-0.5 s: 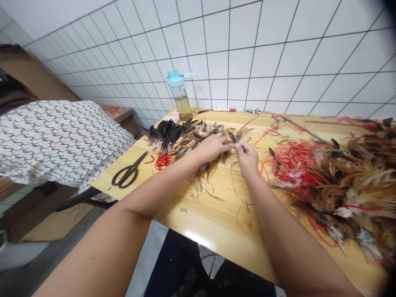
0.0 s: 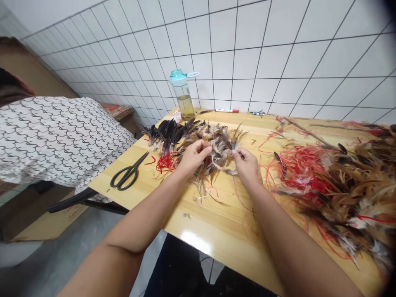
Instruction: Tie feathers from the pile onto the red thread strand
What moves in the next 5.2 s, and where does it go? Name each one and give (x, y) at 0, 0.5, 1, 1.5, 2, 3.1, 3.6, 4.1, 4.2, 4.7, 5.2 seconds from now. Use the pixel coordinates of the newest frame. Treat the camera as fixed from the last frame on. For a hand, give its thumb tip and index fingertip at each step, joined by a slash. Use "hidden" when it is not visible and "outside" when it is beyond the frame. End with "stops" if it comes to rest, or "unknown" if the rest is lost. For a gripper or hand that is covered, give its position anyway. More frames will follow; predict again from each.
small bunch of brown feathers: (233, 143) (222, 148) (220, 150) (228, 145) (227, 145) (224, 146) (222, 148) (219, 151) (219, 151) (237, 143) (232, 144)
left hand: (214, 147)/(210, 149) (218, 152)/(215, 154) (215, 150)/(215, 151) (213, 165)/(208, 164) (211, 157)/(209, 158) (222, 165)/(222, 158) (216, 156)/(218, 158) (214, 155)/(216, 156) (214, 155)/(217, 156) (216, 158)/(216, 160) (231, 173)/(230, 173)
right hand: (233, 150)/(230, 154) (223, 155)/(223, 159) (219, 156)/(222, 161) (226, 152)/(226, 156) (225, 152)/(225, 156) (220, 153)/(224, 157) (221, 154)/(224, 160) (216, 159)/(220, 164) (215, 159)/(219, 164) (230, 147)/(231, 154) (227, 151)/(229, 157)

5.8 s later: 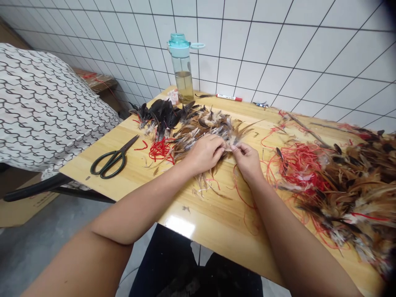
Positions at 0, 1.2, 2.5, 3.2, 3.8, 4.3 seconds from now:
small bunch of brown feathers: (234, 136) (234, 136) (226, 139) (232, 138) (230, 137) (225, 140)
left hand: (223, 148)/(224, 151) (214, 161)/(212, 161) (220, 142)/(220, 139) (210, 165)/(205, 166) (217, 145)/(217, 141) (220, 145)/(220, 143)
right hand: (231, 146)/(232, 153) (229, 146)/(229, 151) (223, 150)/(224, 154) (229, 146)/(231, 153) (227, 147)/(229, 153) (221, 151)/(222, 156)

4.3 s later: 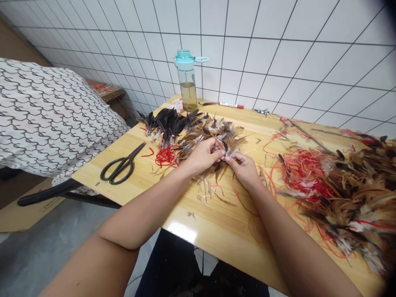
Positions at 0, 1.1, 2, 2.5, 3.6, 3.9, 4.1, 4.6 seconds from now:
small bunch of brown feathers: (228, 147) (238, 143) (229, 148) (228, 148) (230, 148) (229, 147) (228, 149) (226, 149)
left hand: (224, 152)/(224, 150) (221, 152)/(225, 152) (223, 149)/(223, 150) (225, 150)/(225, 149) (228, 158)/(224, 158) (226, 158)/(224, 156) (223, 159)/(222, 158) (226, 159)/(221, 159)
right hand: (224, 158)/(226, 162) (234, 152)/(233, 157) (226, 157)/(228, 162) (224, 158)/(226, 163) (228, 156)/(230, 163) (227, 156)/(230, 163) (226, 158)/(228, 163) (225, 160)/(226, 167)

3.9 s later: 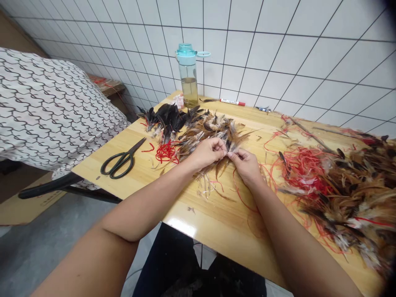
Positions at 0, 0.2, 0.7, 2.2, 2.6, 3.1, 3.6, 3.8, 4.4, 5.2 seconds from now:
small bunch of brown feathers: (230, 144) (228, 146) (227, 146) (236, 139) (239, 140) (237, 140) (230, 143) (229, 144) (231, 143) (227, 142)
left hand: (227, 154)/(225, 153) (224, 156)/(222, 154) (227, 156)/(222, 155) (220, 153)/(224, 155) (221, 153)/(226, 156) (224, 142)/(222, 141) (226, 147)/(225, 145) (224, 148)/(225, 146) (227, 151)/(225, 148) (229, 151)/(228, 150)
right hand: (227, 153)/(231, 159) (227, 154)/(229, 160) (225, 157)/(227, 164) (233, 149)/(233, 154) (236, 147)/(235, 153) (233, 149)/(232, 154) (228, 154)/(227, 158) (225, 155)/(226, 159) (228, 154)/(230, 160) (227, 156)/(222, 157)

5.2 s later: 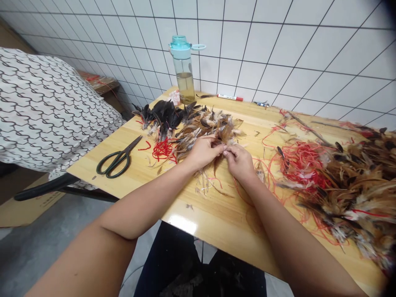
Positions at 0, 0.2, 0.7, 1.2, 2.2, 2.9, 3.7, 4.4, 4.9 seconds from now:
small bunch of brown feathers: (225, 138) (223, 137) (225, 137) (246, 133) hidden (233, 139) (240, 134) (245, 132) hidden
left hand: (226, 147)/(226, 147) (225, 145)/(223, 147) (227, 148)/(228, 146) (218, 147)/(228, 146) (224, 133)/(222, 134) (224, 140)/(226, 137) (220, 133)/(220, 132) (225, 147)/(226, 143) (225, 156)/(234, 160)
right hand: (225, 152)/(221, 154) (220, 153)/(219, 152) (224, 152)/(221, 156) (241, 138)/(241, 145) unknown

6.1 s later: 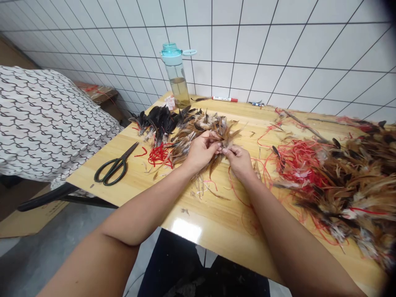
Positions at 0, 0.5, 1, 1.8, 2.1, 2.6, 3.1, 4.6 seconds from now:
small bunch of brown feathers: (225, 139) (243, 132) (241, 134) (238, 134) (238, 133) (238, 133) (237, 134) (225, 142)
left hand: (221, 145)/(219, 140) (219, 146)/(221, 146) (222, 153)/(221, 153) (220, 144)/(218, 145) (221, 139)/(216, 141) (226, 140)/(219, 143) (220, 150)/(221, 151) (214, 146)/(220, 142)
right hand: (223, 149)/(223, 155) (238, 138)/(232, 146) (237, 139)/(232, 147) (233, 142)/(230, 147) (232, 142)/(230, 148) (232, 142)/(230, 148) (232, 143)/(229, 148) (223, 151)/(220, 156)

